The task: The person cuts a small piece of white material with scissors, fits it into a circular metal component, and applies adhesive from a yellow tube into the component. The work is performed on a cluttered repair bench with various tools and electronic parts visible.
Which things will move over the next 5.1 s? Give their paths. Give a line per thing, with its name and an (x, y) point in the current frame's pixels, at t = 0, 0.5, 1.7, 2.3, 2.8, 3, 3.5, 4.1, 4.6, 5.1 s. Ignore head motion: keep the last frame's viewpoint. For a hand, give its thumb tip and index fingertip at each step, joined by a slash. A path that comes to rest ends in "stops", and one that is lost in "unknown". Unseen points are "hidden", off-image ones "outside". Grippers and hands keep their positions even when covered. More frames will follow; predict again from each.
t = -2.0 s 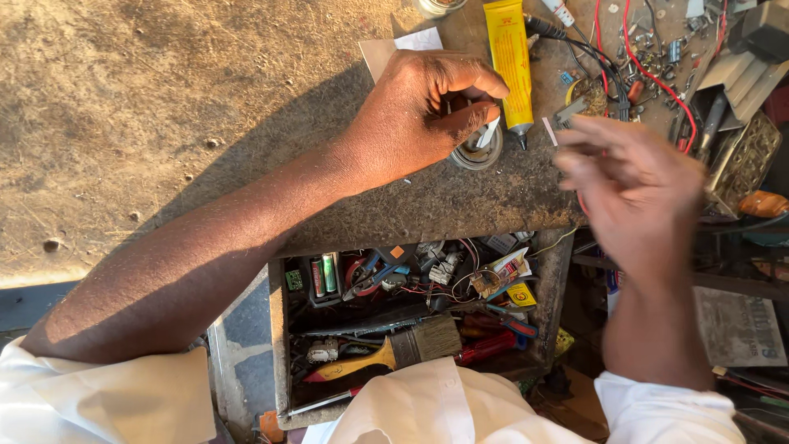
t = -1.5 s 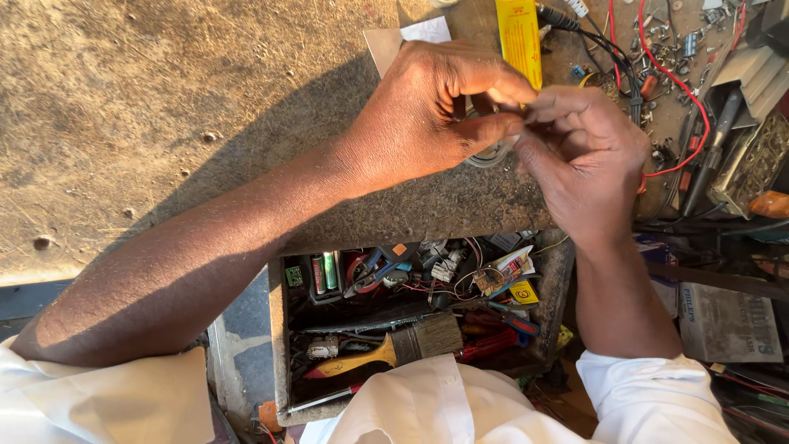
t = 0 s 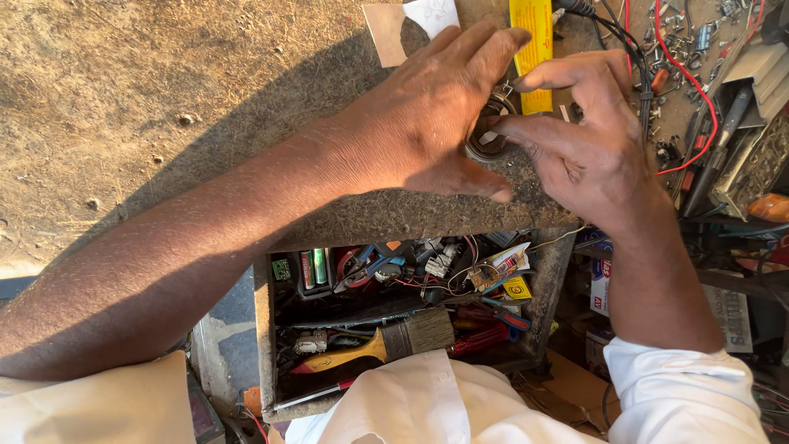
left hand: (496, 188)/(518, 35) (475, 160)/(532, 42) (470, 142)/(551, 25) (478, 137)/(563, 18) (475, 133)/(562, 22) (473, 129)/(555, 20) (461, 136)/(565, 20) (478, 146)/(567, 44) (468, 147)/(540, 66) (477, 151)/(521, 114)
right hand: (523, 135)/(507, 128) (524, 138)/(511, 131) (507, 159)/(511, 143) (521, 149)/(513, 145) (518, 151)/(508, 139) (535, 141)/(519, 127) (518, 147)/(518, 130) (518, 155)/(519, 128) (527, 145)/(525, 137) (520, 147)/(516, 139)

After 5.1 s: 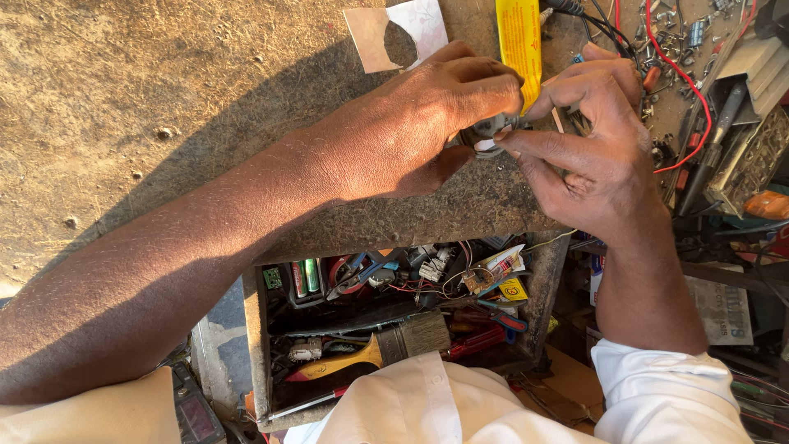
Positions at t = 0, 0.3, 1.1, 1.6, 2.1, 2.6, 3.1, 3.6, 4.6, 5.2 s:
small curved white strip: (486, 144) hidden hidden (504, 128) (500, 130) (496, 135) (499, 146) (499, 148) (493, 150) (489, 137)
left hand: (469, 153)/(511, 116) (469, 153)/(498, 143) (465, 152)/(477, 147) (461, 152)/(483, 142) (463, 149)/(483, 135) (461, 155)/(484, 146) (443, 163)/(461, 161) (437, 165)/(466, 163) (442, 163)/(455, 160) (451, 152)/(490, 126)
right hand: (513, 148)/(508, 141) (513, 150)/(509, 144) (539, 146)/(506, 137) (538, 137)/(519, 116) (529, 142)/(513, 125) (530, 144)/(506, 126) (507, 156)/(513, 144) (514, 158)/(494, 151) (514, 156)/(503, 145) (535, 103)/(569, 58)

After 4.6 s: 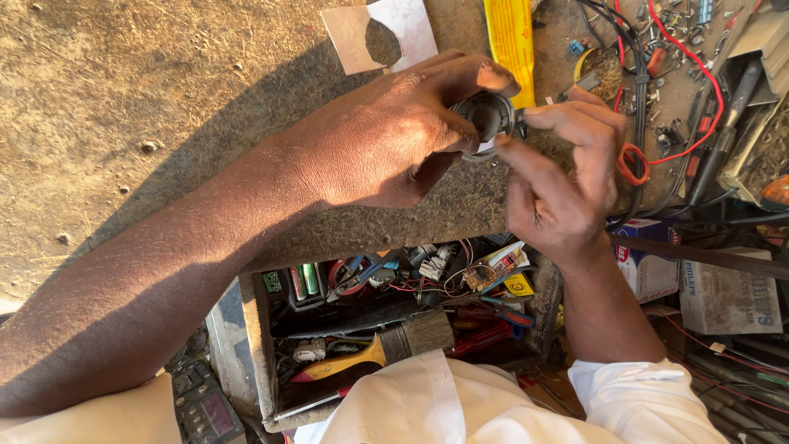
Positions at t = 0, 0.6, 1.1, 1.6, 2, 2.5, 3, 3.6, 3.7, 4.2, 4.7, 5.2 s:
round metal speaker component: (485, 125) (472, 114) (474, 132) (472, 133) stops
small curved white strip: (487, 146) (482, 133) (489, 130) (489, 130) (484, 114) (568, 89) (559, 93) (548, 98) stops
yellow adhesive tube: (510, 42) (510, 42) (510, 42) (510, 42) (510, 42) (510, 42) (510, 42) (568, 26) (635, 19) (673, 51) (633, 45) (626, 73)
small black tube cap: (521, 128) (521, 128) (521, 128) (521, 128) (521, 128) (521, 128) (521, 128) (550, 127) (544, 107) (545, 98) (480, 85) hidden
left hand: (438, 159)/(451, 157) (448, 148)/(486, 119) (465, 183)/(512, 52) (466, 191)/(511, 28) (464, 191)/(515, 25) (463, 174)/(520, 31) (466, 186)/(518, 22) (456, 183)/(523, 34) (460, 184)/(517, 25) (502, 143)/(516, 31) (503, 104)/(484, 81) (496, 86)/(472, 82)
right hand: (514, 149)/(500, 139) (535, 93)/(569, 44) (522, 83)/(548, 36) (520, 131)/(535, 112) (494, 124)/(512, 115) (579, 100)/(582, 105) (529, 81)/(559, 32) (559, 45)/(571, 41) (605, 40)/(617, 35) (650, 70)/(639, 72) (595, 64)/(589, 67) (585, 80)/(585, 72)

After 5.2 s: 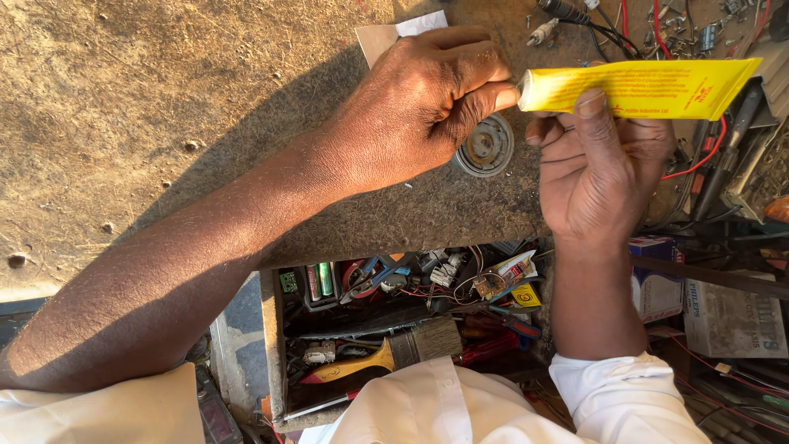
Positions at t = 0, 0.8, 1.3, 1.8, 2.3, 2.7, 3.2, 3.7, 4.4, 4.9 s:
yellow adhesive tube: (636, 90) (637, 94) (641, 101) (696, 87) (683, 108) (664, 127) (662, 133) (656, 132) (726, 146) outside
left hand: (511, 101)/(488, 97) (520, 107)/(487, 106) (523, 99)/(482, 111) (493, 37)/(480, 66) (494, 181)/(499, 77) (474, 192)/(488, 103) (487, 201)/(486, 70) (469, 207)/(501, 128) (409, 85)/(457, 35) (467, 91)/(482, 61)
right hand: (594, 98)/(594, 91) (605, 102)/(599, 89) (598, 109)/(593, 102) (701, 104)/(674, 97) (660, 126)/(645, 121) (628, 138)/(624, 126) (615, 140)/(621, 130) (620, 135)/(613, 129) (699, 159)/(686, 150) (784, 250)/(775, 232)

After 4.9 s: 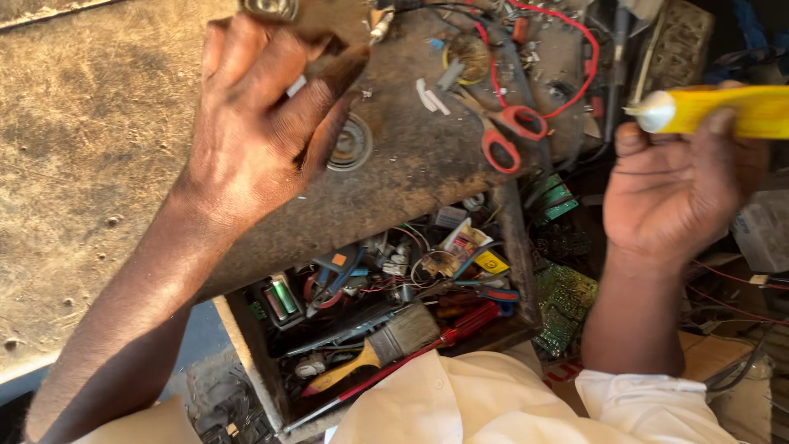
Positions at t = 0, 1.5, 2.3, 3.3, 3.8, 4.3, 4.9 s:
yellow adhesive tube: (727, 111) (636, 190) (629, 141) (525, 82) (529, 81) stops
blue-green handled screwdriver: hidden hidden (330, 174) (340, 69) (355, 72) (359, 75) (361, 79)
left hand: (341, 97)/(332, 69) (394, 321)/(389, 314) (305, 207)/(335, 166) (361, 104)/(346, 92) (371, 107)/(358, 85) (373, 106)/(354, 95) (374, 110)/(367, 88)
right hand: (724, 136)/(714, 121) (633, 201)/(621, 195) (609, 154)/(601, 140) (490, 99)/(498, 87) (486, 104)/(507, 80) stops

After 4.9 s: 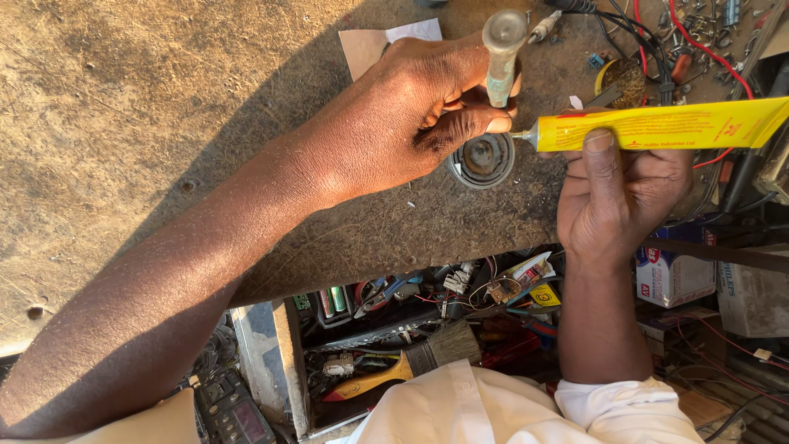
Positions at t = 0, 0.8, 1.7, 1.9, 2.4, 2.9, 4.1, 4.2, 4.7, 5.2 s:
yellow adhesive tube: (660, 128) (652, 140) (631, 169) (628, 170) (636, 171) (630, 170) (625, 169) (626, 169) (628, 170) (621, 170)
blue-green handled screwdriver: (499, 84) (504, 75) (513, 71) stops
left hand: (501, 122)/(504, 95) (508, 118)/(471, 97) (517, 117)/(476, 93) (520, 118)/(478, 93) (521, 115)/(481, 87) (520, 117)/(482, 90) (517, 118)/(486, 89) (518, 119)/(495, 87) (517, 118)/(482, 90) (515, 117)/(478, 92)
right hand: (600, 137)/(629, 121) (586, 140)/(627, 118) (562, 145)/(603, 140) (560, 147)/(601, 142) (566, 147)/(605, 144) (562, 144)/(601, 144) (557, 147)/(598, 142) (558, 146)/(600, 143) (563, 146)/(600, 145) (556, 144)/(595, 144)

